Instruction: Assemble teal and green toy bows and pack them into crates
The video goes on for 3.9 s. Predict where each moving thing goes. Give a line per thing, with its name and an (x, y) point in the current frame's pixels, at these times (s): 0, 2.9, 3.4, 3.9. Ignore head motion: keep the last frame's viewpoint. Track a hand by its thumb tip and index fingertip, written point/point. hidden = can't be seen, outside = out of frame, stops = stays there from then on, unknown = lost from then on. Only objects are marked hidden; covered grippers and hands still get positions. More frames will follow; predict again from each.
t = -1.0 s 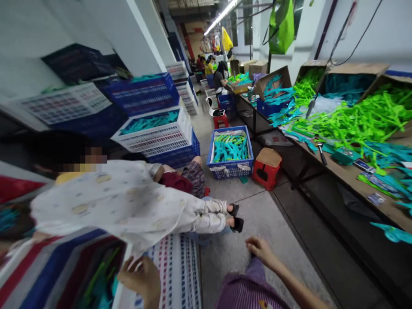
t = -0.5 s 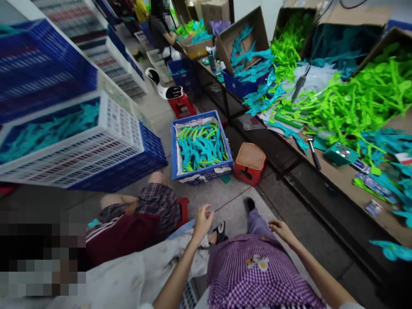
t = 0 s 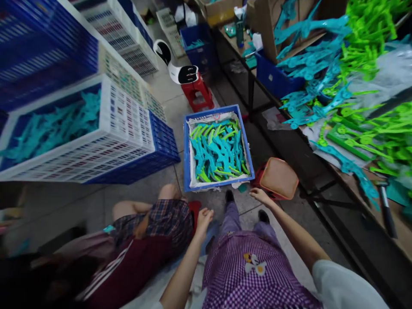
left hand: (213, 210)/(208, 209) (213, 173)/(217, 171) (211, 170)/(212, 169) (217, 171)/(217, 171)
right hand: (249, 193)/(249, 193) (227, 171)/(228, 171) (227, 172)/(230, 174) (230, 173)/(237, 172)

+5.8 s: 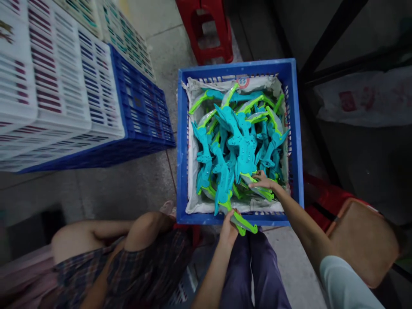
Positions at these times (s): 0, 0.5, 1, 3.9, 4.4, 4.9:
bunch of teal and green toy bows: (235, 159) (239, 162) (249, 181) hidden outside hidden
left hand: (234, 209)/(232, 208) (238, 209)/(236, 208) (239, 228)/(234, 222) unknown
right hand: (249, 185)/(251, 178) (249, 192)/(248, 190) unknown

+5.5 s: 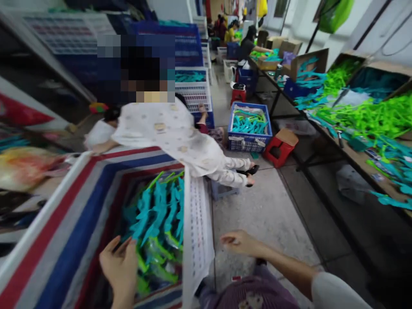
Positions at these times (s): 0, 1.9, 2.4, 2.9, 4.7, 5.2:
bunch of teal and green toy bows: hidden (241, 123) (239, 128) (241, 126) (250, 106) (258, 103)
right hand: (227, 247)/(222, 241) (254, 132)/(254, 133) (247, 140)/(249, 141) (243, 135)/(244, 138) (258, 116)/(256, 119) unknown

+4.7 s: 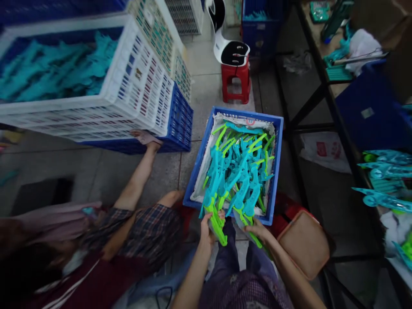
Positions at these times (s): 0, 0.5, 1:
bunch of teal and green toy bows: (233, 180) (245, 226) (231, 302)
left hand: (214, 214)/(217, 211) (228, 298)/(229, 283) outside

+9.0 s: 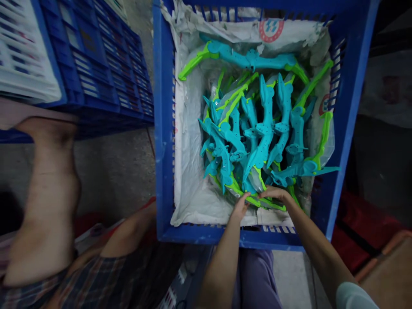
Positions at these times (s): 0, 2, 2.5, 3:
bunch of teal and green toy bows: (248, 142) (264, 155) (278, 184) (292, 207)
left hand: (249, 193)/(246, 191) (235, 222)/(238, 222) (235, 258)/(234, 269) (251, 288)/(223, 253)

